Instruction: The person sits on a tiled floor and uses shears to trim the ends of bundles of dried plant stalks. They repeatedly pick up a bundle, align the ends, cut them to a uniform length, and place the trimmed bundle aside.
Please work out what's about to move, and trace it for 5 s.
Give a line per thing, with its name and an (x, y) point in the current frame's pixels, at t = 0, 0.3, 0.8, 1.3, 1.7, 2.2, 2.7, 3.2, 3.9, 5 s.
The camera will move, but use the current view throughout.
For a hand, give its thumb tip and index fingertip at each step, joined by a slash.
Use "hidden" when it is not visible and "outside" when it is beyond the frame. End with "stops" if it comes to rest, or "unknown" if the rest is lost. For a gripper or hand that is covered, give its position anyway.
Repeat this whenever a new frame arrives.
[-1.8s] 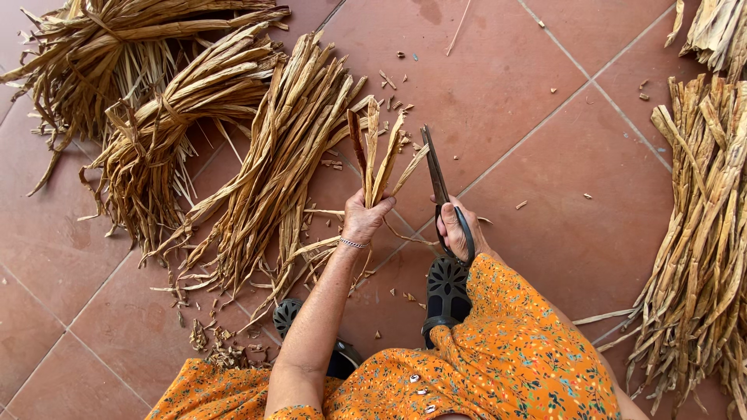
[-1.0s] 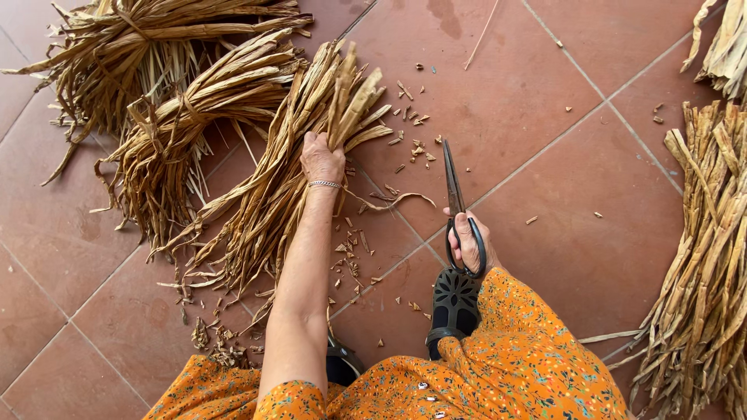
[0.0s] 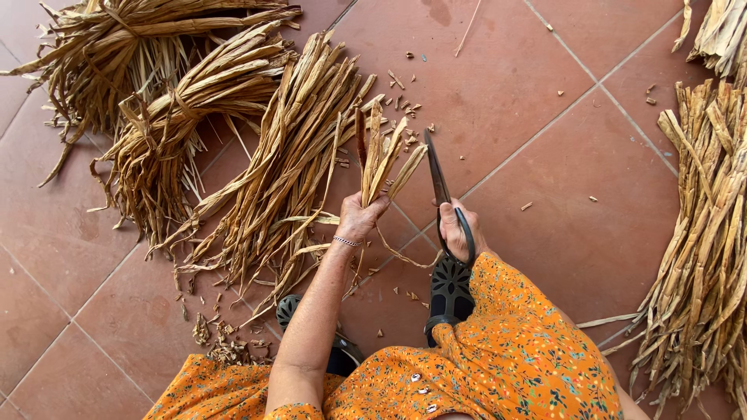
handful of long dried stalks: (368, 196) (321, 177) (325, 166) (337, 159) (358, 191) (326, 161) (344, 133) (359, 176) (373, 195) (346, 129)
left hand: (387, 198)/(386, 198) (334, 174)/(326, 171) (339, 161)/(331, 160) (355, 160)/(351, 158) (380, 186)/(377, 183) (341, 154)/(339, 158) (350, 131)/(342, 129) (379, 177)/(378, 172) (395, 199)/(390, 187) (355, 137)/(346, 135)

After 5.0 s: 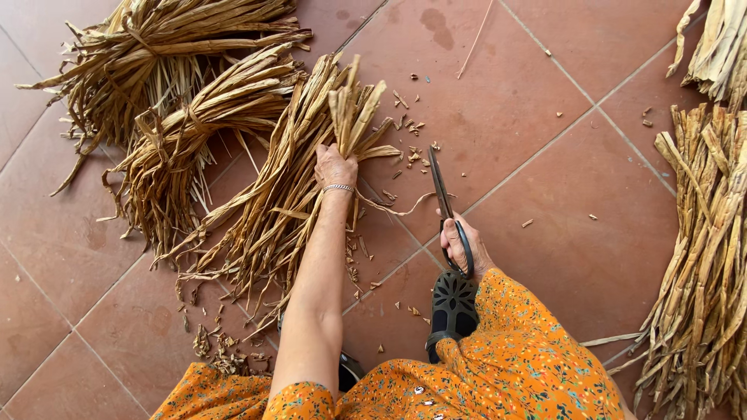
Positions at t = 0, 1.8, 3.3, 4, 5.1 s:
black-handled metal shears: (446, 210) (418, 192) (381, 234) stops
handful of long dried stalks: (344, 149) (92, 247) (53, 167) (251, 138) (147, 161)
left hand: (353, 157)/(345, 155) (109, 224)/(116, 215) unknown
right hand: (447, 220)/(439, 212) (429, 213)/(431, 183) (144, 200)/(133, 172) (278, 103)/(269, 107) (215, 183)/(130, 123)

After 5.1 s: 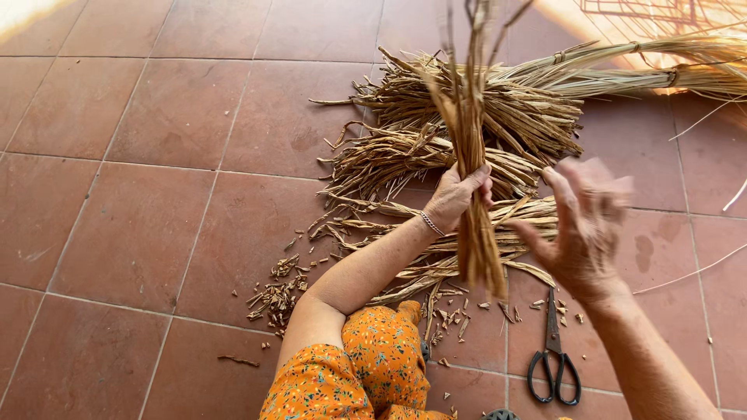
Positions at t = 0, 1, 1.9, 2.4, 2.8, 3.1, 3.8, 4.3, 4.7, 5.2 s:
black-handled metal shears: (552, 345) (552, 345) (552, 345) (529, 333) (530, 336) (555, 342) (554, 323) (567, 320) stops
handful of long dried stalks: (470, 169) (564, 299) (491, 232) (480, 234) (482, 233) (481, 230) (489, 239) (494, 243) (492, 244) (489, 251)
left hand: (488, 170)/(489, 175) (569, 334)/(587, 299) (519, 211)/(529, 219) (508, 230)/(490, 248) (510, 231)/(494, 244) (505, 225)/(481, 244) (512, 247)/(497, 244) (511, 256)/(508, 241) (510, 258)/(502, 247) (503, 266)/(508, 251)
right hand: (516, 224)/(549, 173) (492, 296)/(503, 286) (442, 346)/(448, 301) (515, 358)/(537, 349) (518, 348)/(535, 342) (547, 365)/(544, 326) (532, 334)/(550, 306) (571, 351)/(550, 303) (553, 339)/(552, 307) (532, 337)/(565, 299)

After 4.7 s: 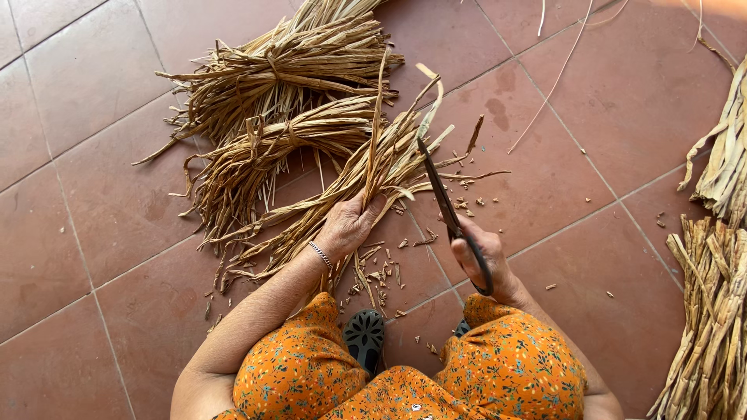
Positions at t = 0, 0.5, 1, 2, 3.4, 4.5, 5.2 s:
black-handled metal shears: (452, 218) (442, 217) (461, 211) (478, 189) (479, 208) (480, 215) (455, 246)
handful of long dried stalks: (368, 196) (369, 203) (370, 202) (374, 207) (356, 204) (346, 204) (345, 205)
left hand: (383, 199)/(382, 191) (386, 209)/(387, 191) (384, 208)/(383, 190) (383, 219)/(384, 194) (377, 203)/(373, 197) (363, 194)/(367, 204) (359, 183)/(360, 209)
right hand: (455, 242)/(449, 212) (437, 254)/(446, 201) (467, 238)/(456, 205) (486, 207)/(471, 177) (477, 226)/(474, 195) (470, 227)/(477, 213) (444, 271)/(459, 238)

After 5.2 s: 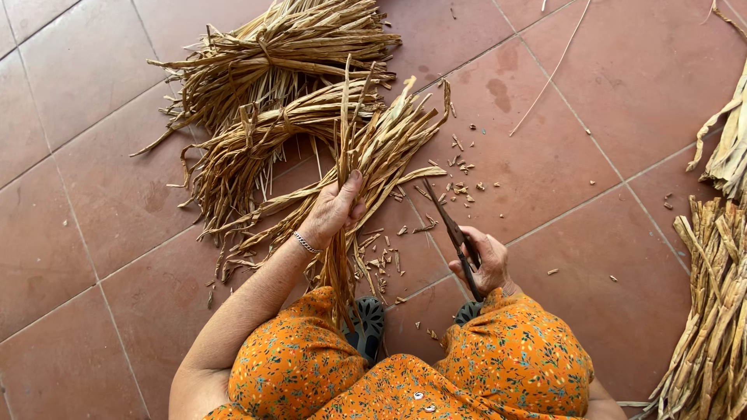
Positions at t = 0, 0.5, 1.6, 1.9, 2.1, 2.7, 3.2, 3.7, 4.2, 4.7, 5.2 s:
black-handled metal shears: (456, 236) (438, 216) (440, 233) (438, 236) (435, 237) stops
handful of long dried stalks: (344, 196) (354, 198) (337, 177) (309, 136) (329, 146) (344, 162) (620, 78) outside (721, 94) (720, 109) (720, 109)
left hand: (357, 174)/(359, 199) (368, 186)/(359, 213) (362, 168)/(364, 175) (327, 118)/(342, 119) (352, 125)/(364, 127) (339, 122)/(352, 126) (405, 197)/(394, 176) (391, 198)/(384, 187) (390, 205)/(383, 197) (400, 198)/(398, 191) (334, 185)/(332, 176)
right hand: (446, 261)/(461, 227) (430, 246)/(449, 207) (444, 256)/(454, 228) (446, 258)/(448, 233) (429, 247)/(443, 202) (420, 260)/(418, 226) (605, 138)/(613, 117) (713, 116)/outside (670, 123)/(710, 103) (600, 152)/(610, 146) (437, 273)/(438, 248)

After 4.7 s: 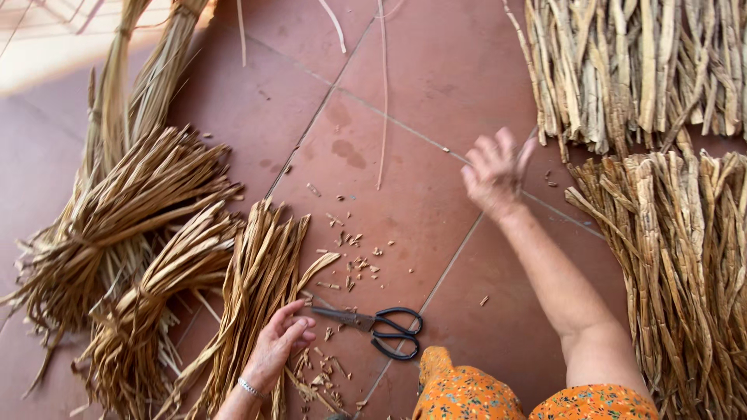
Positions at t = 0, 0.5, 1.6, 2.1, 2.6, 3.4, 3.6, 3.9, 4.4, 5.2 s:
black-handled metal shears: (365, 322) (362, 331) (355, 347) (378, 317) (418, 279) (404, 309) (410, 312) (422, 314) (421, 364) (421, 364)
large untied bundle of dried stalks: (254, 303) (254, 303) (255, 333) (256, 322) (125, 336) (261, 322) (270, 324) (272, 350) stops
small bunch of a few dried stalks: hidden hidden hidden hidden hidden hidden hidden (273, 280) (268, 330) (309, 344)
left hand: (302, 321)/(302, 304) (231, 343)/(225, 330) (272, 355)/(246, 337) (259, 336)/(253, 327) (131, 312)/(125, 310) (277, 291)/(252, 280) (290, 291)/(267, 278) (275, 296)/(278, 288) (272, 339)/(276, 330) (321, 350)/(324, 336)
right hand: (468, 172)/(473, 163) (380, 369)/(368, 344) (371, 369)/(372, 347) (372, 334)/(376, 308) (412, 295)/(417, 272) (412, 326)/(417, 298) (426, 331)/(421, 299) (440, 329)/(434, 299) (323, 349)/(323, 319) (324, 323)/(329, 307)

